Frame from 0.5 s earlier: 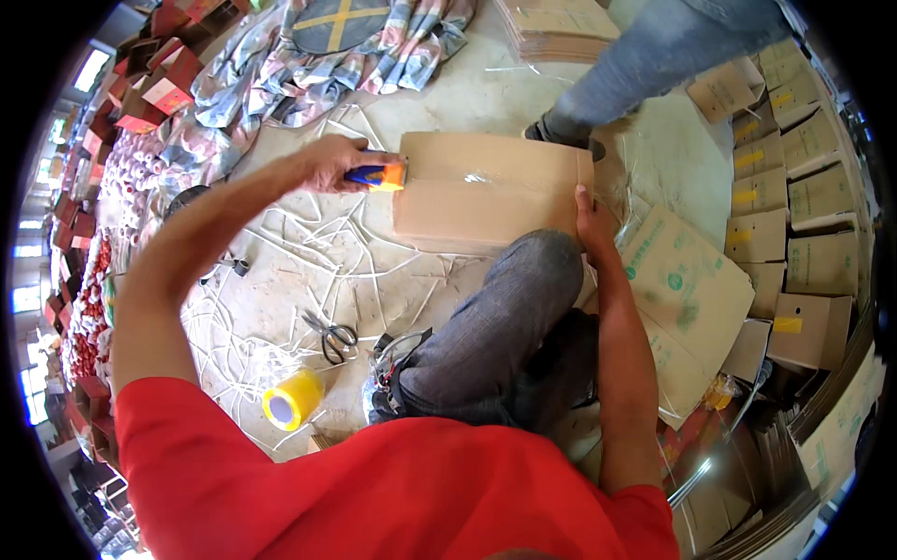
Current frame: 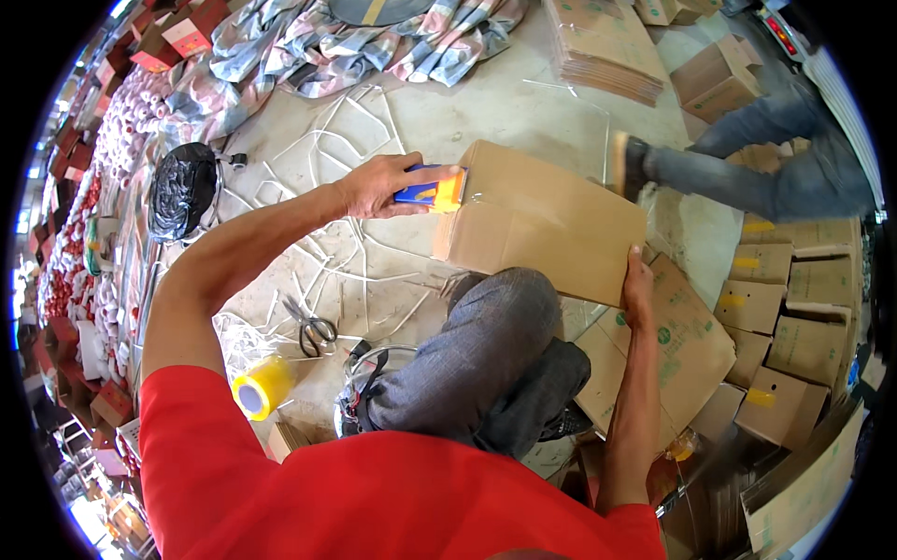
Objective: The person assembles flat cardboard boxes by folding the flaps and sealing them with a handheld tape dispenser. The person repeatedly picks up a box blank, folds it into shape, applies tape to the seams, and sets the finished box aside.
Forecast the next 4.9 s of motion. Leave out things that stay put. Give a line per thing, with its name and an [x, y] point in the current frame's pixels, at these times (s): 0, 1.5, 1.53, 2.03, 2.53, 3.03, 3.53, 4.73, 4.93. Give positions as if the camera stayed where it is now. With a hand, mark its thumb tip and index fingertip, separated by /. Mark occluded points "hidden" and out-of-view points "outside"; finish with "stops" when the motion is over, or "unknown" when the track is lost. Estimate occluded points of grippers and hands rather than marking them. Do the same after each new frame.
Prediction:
taped brown cardboard box: [544, 221] [543, 244] [541, 241] [560, 248] [568, 257] [566, 264] [596, 228] [708, 48] [708, 48]
blue and orange tape dispenser with yellow roll: [435, 189] [386, 205] [383, 216] [366, 269] stops
cardboard box blank with green print: [670, 350] [670, 350] [670, 350] [670, 350] [670, 350] [670, 350] [670, 350] [643, 344] [636, 334]
left hand: [425, 213]/[457, 170] [412, 232]/[417, 229] [415, 235]/[418, 233] [379, 287]/[393, 263] [504, 174]/[493, 136] [467, 202]/[456, 192] [494, 199]/[500, 179] [373, 316]/[378, 307] [393, 300]/[398, 290]
right hand: [634, 247]/[615, 257] [634, 245]/[618, 254] [633, 239]/[617, 249] [661, 256]/[643, 256] [662, 261]/[643, 258] [669, 267]/[647, 272] [618, 319]/[615, 319] [622, 407]/[635, 417] [625, 388]/[623, 389]

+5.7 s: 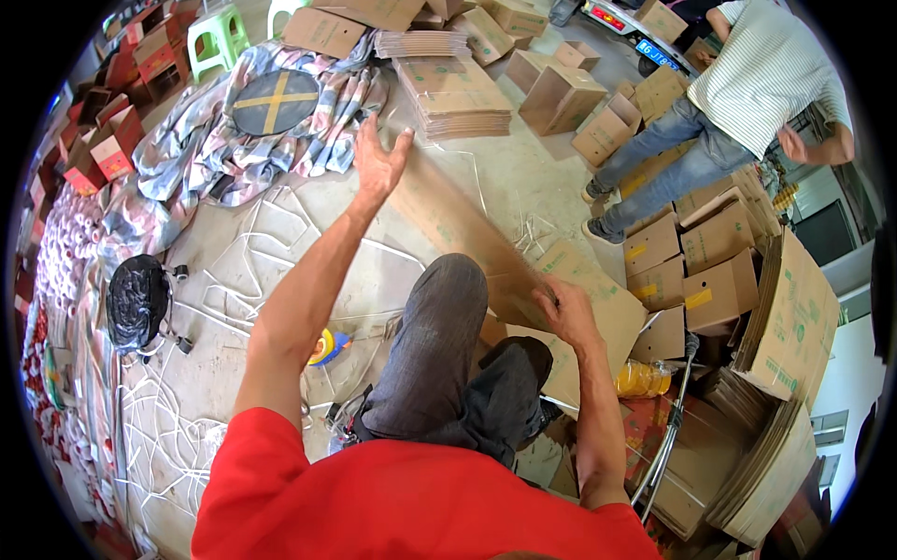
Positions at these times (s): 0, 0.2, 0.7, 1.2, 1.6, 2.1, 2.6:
cardboard box blank with green print: [469, 238] [458, 265] [493, 262] [471, 254] [473, 259] [441, 236] [463, 236]
left hand: [407, 134]/[373, 116] [388, 189]/[378, 190] [394, 273]/[393, 272] [385, 247]/[381, 256] [379, 244]/[370, 240] [366, 203]/[361, 191] [390, 214]/[391, 203]
right hand: [537, 294]/[540, 282] [551, 285]/[562, 275] [546, 254]/[552, 256] [545, 228]/[557, 226] [537, 243]/[534, 246] [510, 253]/[516, 246] [476, 252]/[488, 228]

